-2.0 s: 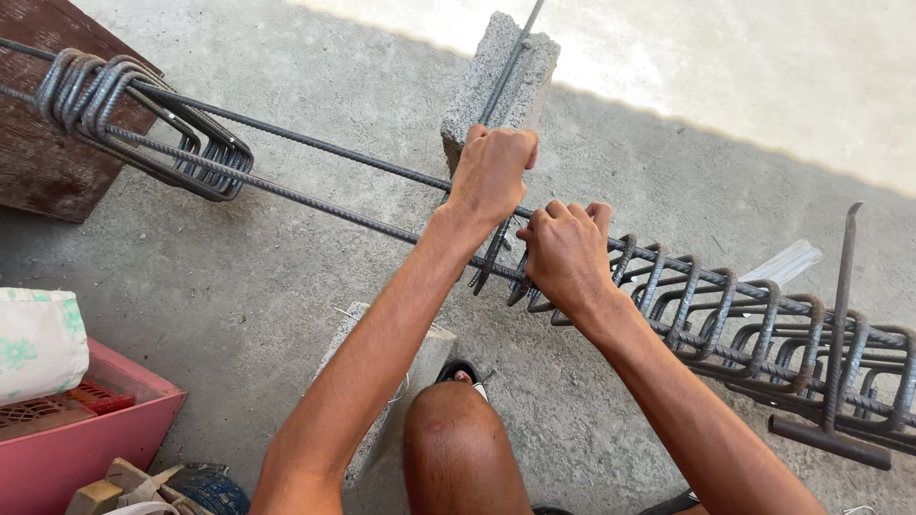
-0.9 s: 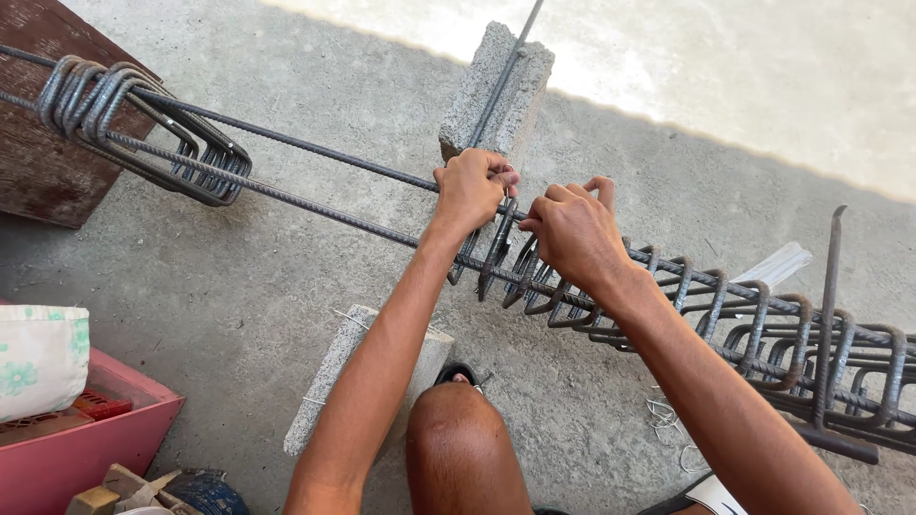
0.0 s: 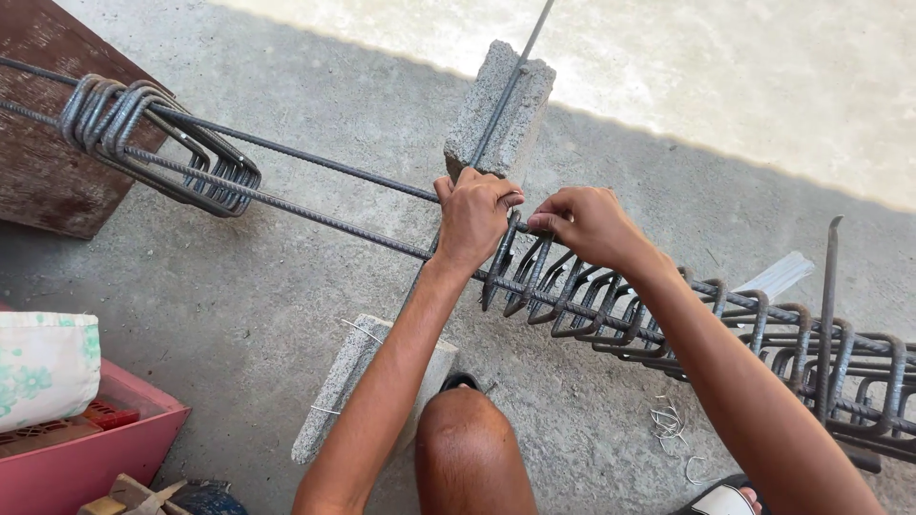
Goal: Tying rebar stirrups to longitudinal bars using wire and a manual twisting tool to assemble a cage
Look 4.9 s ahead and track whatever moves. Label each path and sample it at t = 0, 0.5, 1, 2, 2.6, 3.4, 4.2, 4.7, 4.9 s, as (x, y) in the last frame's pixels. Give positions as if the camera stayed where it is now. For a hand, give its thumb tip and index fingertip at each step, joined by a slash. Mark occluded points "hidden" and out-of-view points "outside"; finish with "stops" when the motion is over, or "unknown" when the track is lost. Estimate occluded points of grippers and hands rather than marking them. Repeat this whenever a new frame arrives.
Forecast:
T-handled steel wire twisting hook: (826, 343) (826, 343) (826, 343) (826, 343) (845, 336) (621, 307) (582, 288) (599, 311) (609, 307)
left hand: (524, 195)/(522, 199) (520, 205)/(518, 209) (520, 220)/(521, 211) (539, 216)/(512, 209) (539, 193)/(524, 196) (541, 186)/(526, 191) (535, 193)/(528, 193) (542, 187)/(524, 196) (544, 188)/(525, 195)
right hand: (534, 222)/(536, 226) (532, 216)/(529, 221) (528, 210)/(528, 216) (864, 359)/(873, 349) (845, 394)/(857, 372) (714, 359)/(652, 326) (615, 342)/(599, 304) (701, 372)/(644, 342) (692, 353)/(639, 330)

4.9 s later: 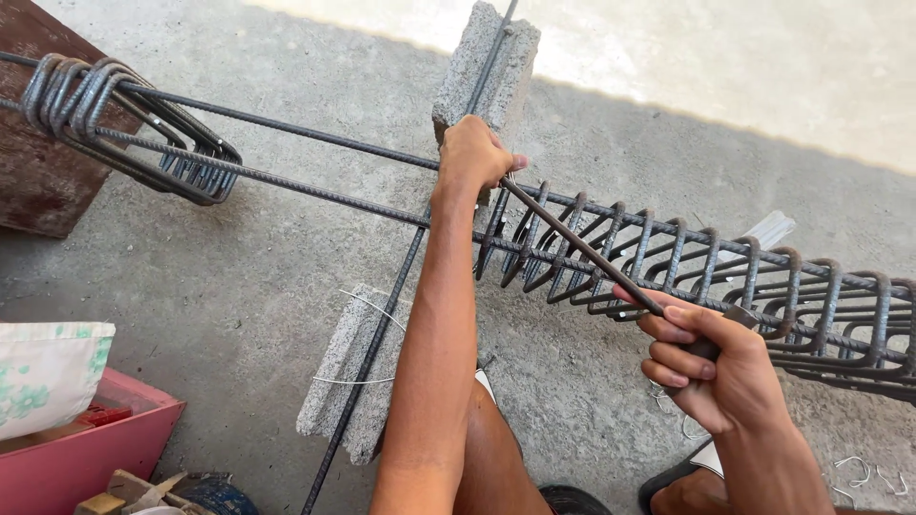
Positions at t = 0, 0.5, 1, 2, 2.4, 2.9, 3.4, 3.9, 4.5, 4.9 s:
T-handled steel wire twisting hook: (595, 257) (621, 240) (648, 180) (649, 141) (650, 157) (649, 205) (665, 178) (652, 198) (666, 201) (680, 195)
short folded silver tie wire: (505, 180) (507, 183) (511, 188) (520, 173) (520, 179) (521, 183) (522, 176) (527, 175) (521, 179) (516, 178)
left hand: (524, 158)/(505, 166) (522, 159)/(504, 164) (518, 159)/(500, 168) (503, 160)/(490, 166) (516, 161)/(507, 172) (506, 167)/(495, 162) (507, 162)/(511, 182) (522, 167)/(507, 174) (520, 159)/(510, 170) (516, 153)/(506, 173)
right hand: (678, 308)/(625, 290) (710, 269)/(663, 255) (737, 183)/(701, 182) (770, 132)/(709, 123) (777, 158)/(711, 141) (764, 260)/(704, 203) (747, 182)/(724, 175) (730, 223)/(708, 220) (755, 211)/(717, 184) (791, 256)/(748, 224)

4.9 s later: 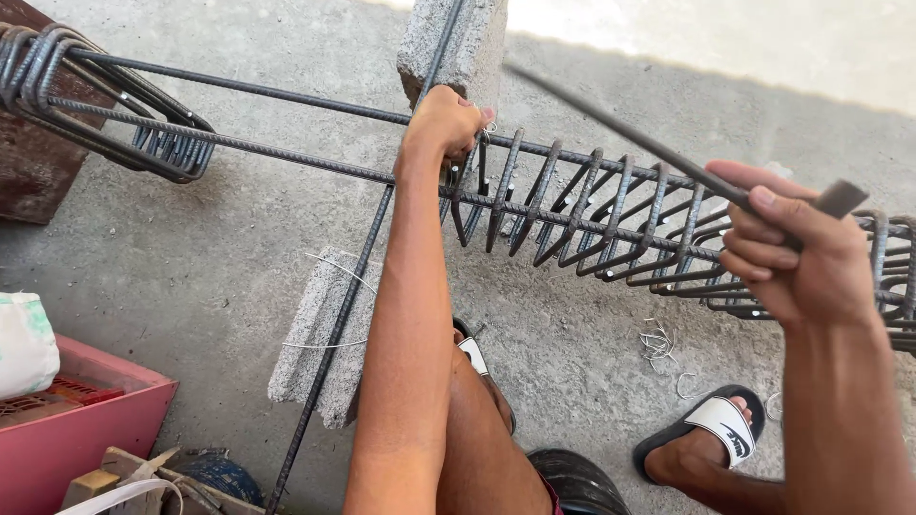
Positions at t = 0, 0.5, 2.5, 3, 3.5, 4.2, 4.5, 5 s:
T-handled steel wire twisting hook: (655, 147) (524, 184) (858, 477) (858, 477) (858, 477) hidden hidden hidden
silver tie wire loop: hidden hidden hidden (668, 366) (781, 382) (774, 413) hidden hidden
left hand: (490, 115)/(479, 136) (466, 167)/(462, 184) (670, 392)/(668, 379) (671, 371)/(670, 376) (761, 328)/(771, 362) (794, 363)/(751, 377) (823, 340)/(797, 327) (793, 337)/(769, 346)
right hand: (757, 193)/(716, 165) (534, 242)/(539, 200) unknown

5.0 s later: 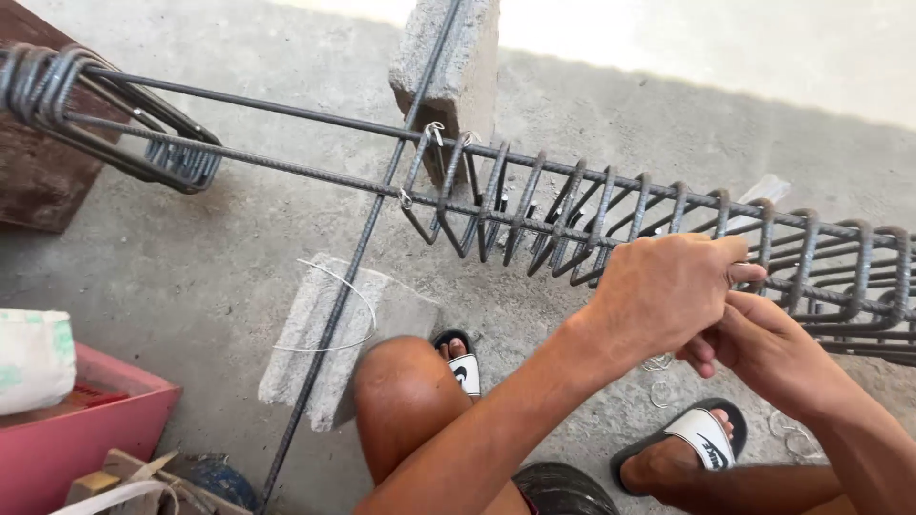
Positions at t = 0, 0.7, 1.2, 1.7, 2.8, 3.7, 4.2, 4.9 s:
silver tie wire loop: hidden hidden (712, 230) (726, 205) (657, 243) (677, 187) (707, 185) (706, 156)
left hand: (736, 271)/(717, 282) (686, 241)/(679, 239) (710, 214)/(702, 210) (716, 210)/(720, 207) (665, 202)/(640, 213) (683, 155)/(674, 179) (717, 163)/(710, 185) (713, 139)/(718, 155)
right hand: (713, 285)/(689, 332) (686, 251)/(682, 282) (722, 237)/(684, 255) (738, 206)/(697, 201) (670, 253)/(670, 261) (673, 256)/(662, 283) (702, 231)/(712, 208) (741, 197)/(731, 155)

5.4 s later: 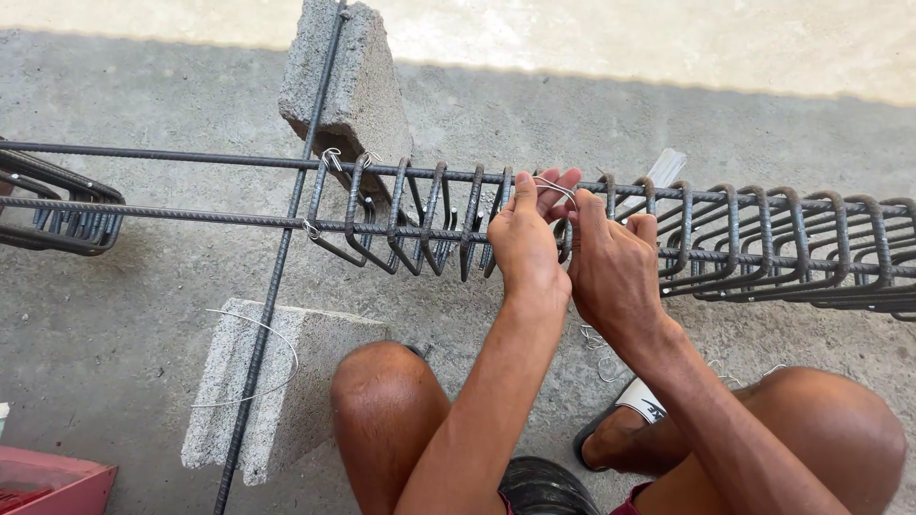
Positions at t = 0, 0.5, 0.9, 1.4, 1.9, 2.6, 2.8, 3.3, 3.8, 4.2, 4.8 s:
silver tie wire loop: (554, 186) (538, 180) (575, 181) (586, 199) (585, 216) (587, 244) (587, 228) (590, 220) (591, 214) (607, 231) (592, 276)
left hand: (520, 177)/(555, 169) (515, 163)/(549, 171) (555, 151)/(585, 176) (580, 165)/(602, 197) (563, 165)/(578, 182) (556, 184)/(579, 203) (534, 178)/(559, 189) (550, 192)/(557, 200) (552, 193)/(576, 212) (575, 185)/(592, 218) (564, 197)/(578, 222)
right hand: (577, 210)/(573, 198) (573, 217)/(554, 197) (589, 214)/(582, 258) (595, 217)/(614, 279) (617, 250)/(605, 287) (620, 293)/(617, 311) (631, 261)/(621, 278) (626, 227)/(631, 241) (629, 230)/(611, 238) (638, 254)/(628, 276) (599, 283)/(613, 323)

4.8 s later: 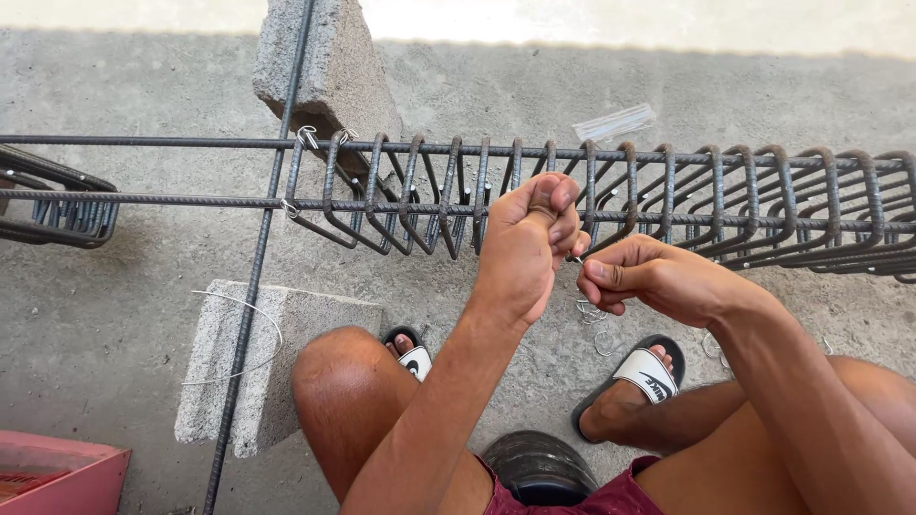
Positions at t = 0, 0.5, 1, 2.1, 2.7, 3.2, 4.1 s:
silver tie wire loop: (575, 257) (575, 257) (574, 256) (462, 233) (391, 263) (368, 244) (370, 225)
left hand: (542, 178)/(556, 203) (521, 179)/(532, 193) (519, 171)/(520, 191) (400, 117)/(422, 145) (334, 168)/(335, 191) (340, 161)/(345, 194) (335, 186)/(342, 200)
right hand: (584, 265)/(600, 305) (571, 263)/(572, 283) (586, 253)/(597, 306) (506, 280)/(493, 274) (411, 301)/(406, 296) (384, 265)/(381, 264) (387, 239)/(380, 239)

